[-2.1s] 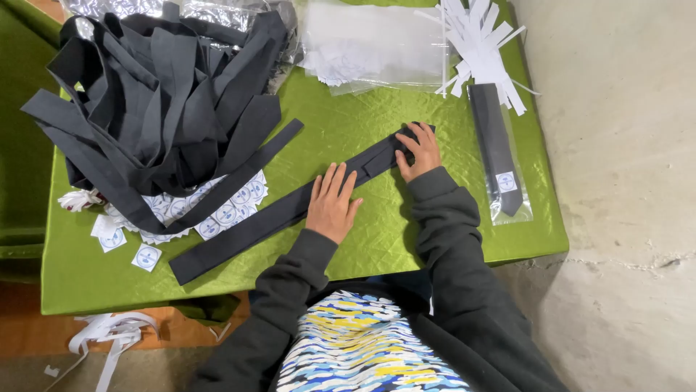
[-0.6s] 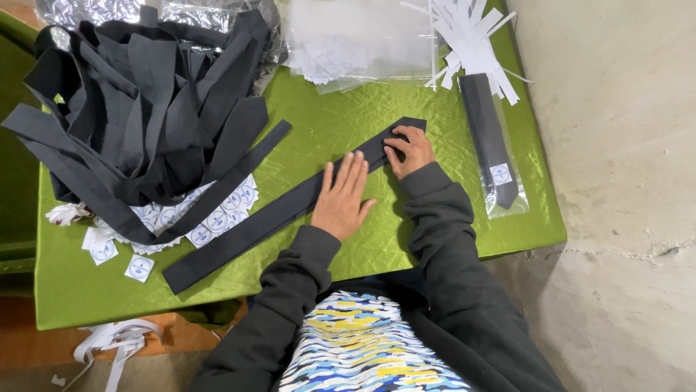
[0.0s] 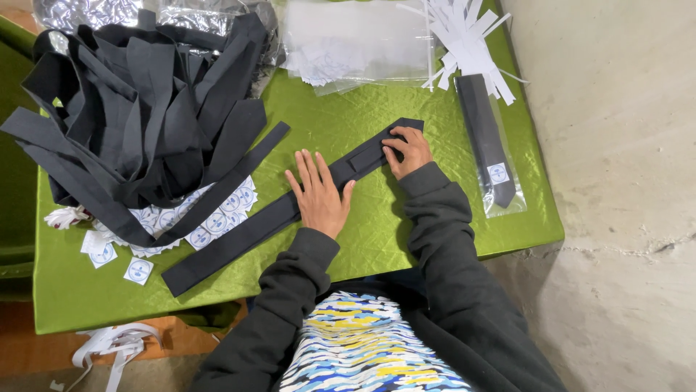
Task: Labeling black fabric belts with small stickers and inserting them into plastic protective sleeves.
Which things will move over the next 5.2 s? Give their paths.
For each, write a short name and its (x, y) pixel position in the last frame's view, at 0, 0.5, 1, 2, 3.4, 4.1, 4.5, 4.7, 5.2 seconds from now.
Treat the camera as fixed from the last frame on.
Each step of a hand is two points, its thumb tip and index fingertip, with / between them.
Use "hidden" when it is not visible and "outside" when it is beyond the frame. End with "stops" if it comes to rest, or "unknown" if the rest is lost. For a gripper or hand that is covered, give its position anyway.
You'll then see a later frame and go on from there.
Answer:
left hand: (353, 182)/(319, 155) (357, 187)/(325, 153) (363, 191)/(344, 154) (356, 187)/(344, 155) (319, 182)/(323, 164) (184, 271)/(155, 264) (170, 273)/(141, 261) (183, 254)/(160, 248) (298, 218)/(288, 197)
right hand: (385, 145)/(383, 142) (386, 145)/(384, 141) (386, 144)/(384, 140) (386, 145)/(385, 141) (422, 130)/(418, 128) (425, 122)/(422, 124) (424, 125)/(422, 132) (425, 124)/(424, 126) (423, 125)/(427, 123)

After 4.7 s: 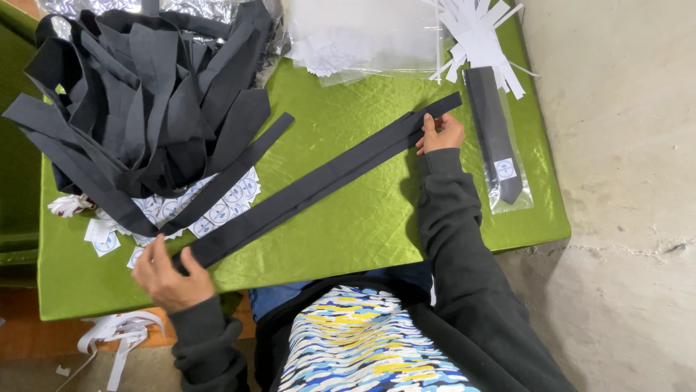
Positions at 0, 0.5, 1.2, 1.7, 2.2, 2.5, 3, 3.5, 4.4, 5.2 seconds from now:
left hand: (184, 245)/(161, 238) (300, 211)/(290, 189) (315, 203)/(312, 188) (337, 194)/(341, 178) (384, 185)/(374, 157) (384, 185)/(375, 157) (384, 185)/(375, 157) (384, 186)/(375, 158) (291, 223)/(286, 207) (190, 266)/(151, 250)
right hand: (430, 117)/(429, 119) (428, 118)/(433, 116) (422, 119)/(424, 117) (436, 129)/(424, 121) (409, 130)/(424, 95) (430, 120)/(436, 100) (426, 120)/(436, 92) (414, 147)/(421, 127) (406, 150)/(400, 137) (287, 242)/(282, 229)

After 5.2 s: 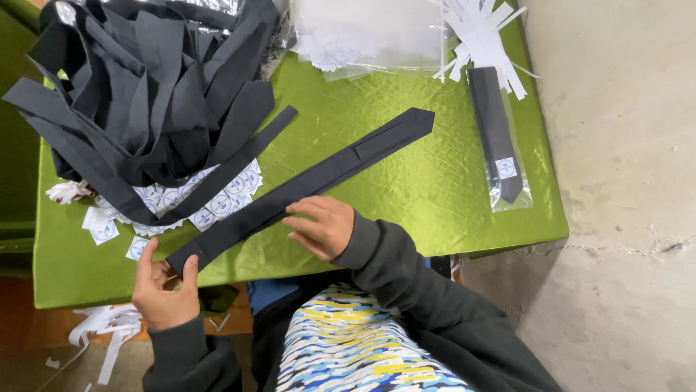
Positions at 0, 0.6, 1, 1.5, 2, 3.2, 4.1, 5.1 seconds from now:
black fabric tie: (300, 188) (343, 165) (363, 152) (368, 171) (381, 173) (384, 170) stops
left hand: (192, 257)/(154, 240) (280, 244)/(258, 215) (319, 213)/(313, 185) (339, 225)/(332, 204) (370, 166)/(370, 148) (362, 227)/(376, 210) (386, 278)/(388, 229) (380, 270)/(384, 236)
right hand: (291, 235)/(286, 222) (346, 159)/(347, 156) (400, 122)/(403, 126) (398, 129)/(407, 115) (396, 136)/(407, 119) (393, 124)/(399, 124) (396, 126)/(390, 121) (355, 202)/(356, 166)

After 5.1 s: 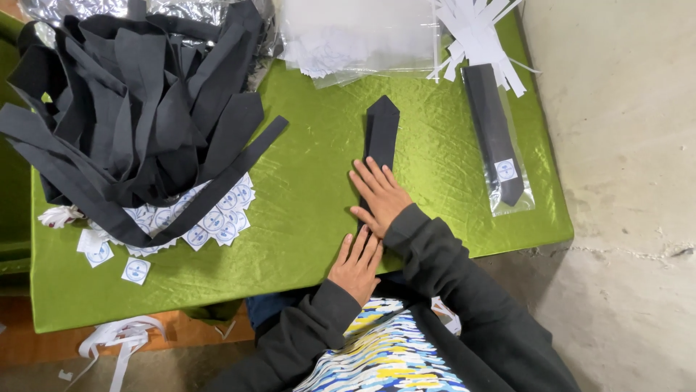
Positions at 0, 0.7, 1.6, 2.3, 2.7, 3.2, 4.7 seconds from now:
white square sticker with blue logo: (136, 271) (136, 271) (136, 271) (136, 271) (136, 271) (136, 271) (355, 148)
left hand: (379, 278)/(382, 244) (375, 266)/(387, 244) (379, 269)/(386, 248) (378, 268)/(385, 246) (374, 271)/(382, 251) (349, 272)/(332, 238) (345, 145)/(342, 132)
right hand: (350, 210)/(350, 174) (361, 112)/(362, 85) (347, 241)/(336, 207) (346, 195)/(342, 159) (356, 135)/(359, 104) (442, 98)/(427, 96) (404, 119)/(403, 119)

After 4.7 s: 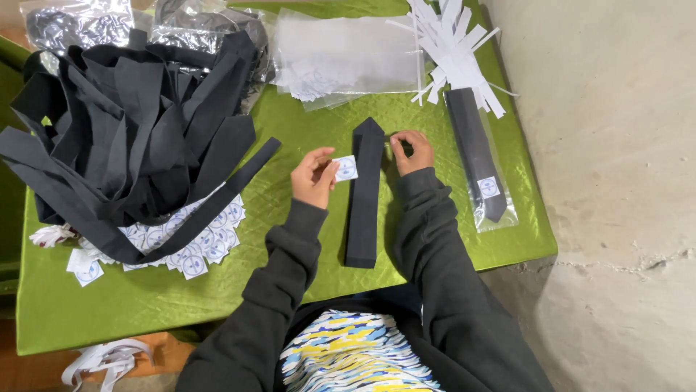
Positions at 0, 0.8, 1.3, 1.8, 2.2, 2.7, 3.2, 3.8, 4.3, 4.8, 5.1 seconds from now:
black fabric tie: (364, 195) (366, 195) (366, 196) (358, 194) (349, 197) (344, 196) (354, 193) (350, 199) (352, 202) (351, 210) (348, 210)
white square sticker with blue logo: (345, 168) (308, 156) stops
left hand: (336, 165)/(333, 153) (378, 184)/(374, 162) (379, 185)/(367, 151) (366, 173)/(349, 149) (353, 180)/(333, 142) (335, 167)/(318, 138) (356, 218)/(342, 201) (343, 158)/(333, 147) (337, 168)/(335, 151) (345, 173)/(344, 156) (344, 172)/(341, 154)
right hand: (393, 140)/(392, 140) (377, 162)/(388, 129) (381, 155)/(390, 132) (398, 151)/(389, 150) (395, 149)/(391, 168) (352, 150)/(359, 164) (359, 150)/(369, 148) (351, 159)/(362, 131) (366, 143)/(361, 155) (376, 140)/(373, 159) (380, 136)/(369, 152)

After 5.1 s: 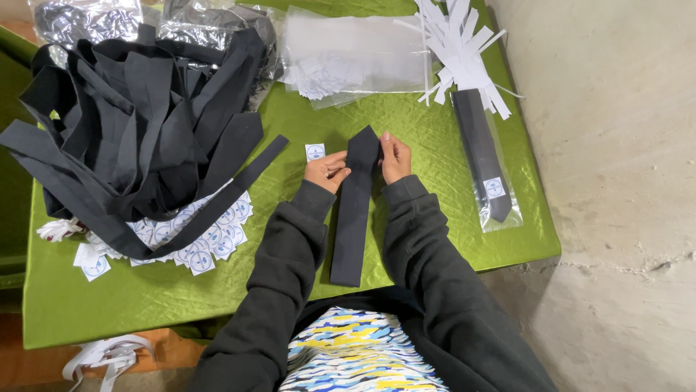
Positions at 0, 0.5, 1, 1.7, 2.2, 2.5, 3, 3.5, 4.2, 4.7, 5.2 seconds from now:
white square sticker with blue logo: (315, 152) (313, 152) (317, 150) (354, 153) (353, 161) (355, 154) (352, 159) (348, 158) (352, 160) (346, 154) (350, 159)
left hand: (348, 169)/(346, 151) (313, 152)/(311, 143) (320, 152)/(309, 152) (350, 154)/(347, 146) (348, 151)/(354, 148) (350, 158)/(346, 138) (346, 149)/(345, 145) (330, 149)/(325, 142) (347, 158)/(341, 142) (340, 159)/(342, 142) (342, 156)/(344, 157)
right hand: (386, 134)/(375, 149) (366, 142)/(364, 145) (383, 135)/(390, 126) (360, 148)/(364, 152) (354, 156)/(357, 146) (361, 150)/(362, 145) (357, 154)/(360, 149) (363, 151)/(364, 147) (358, 151)/(362, 152) stops

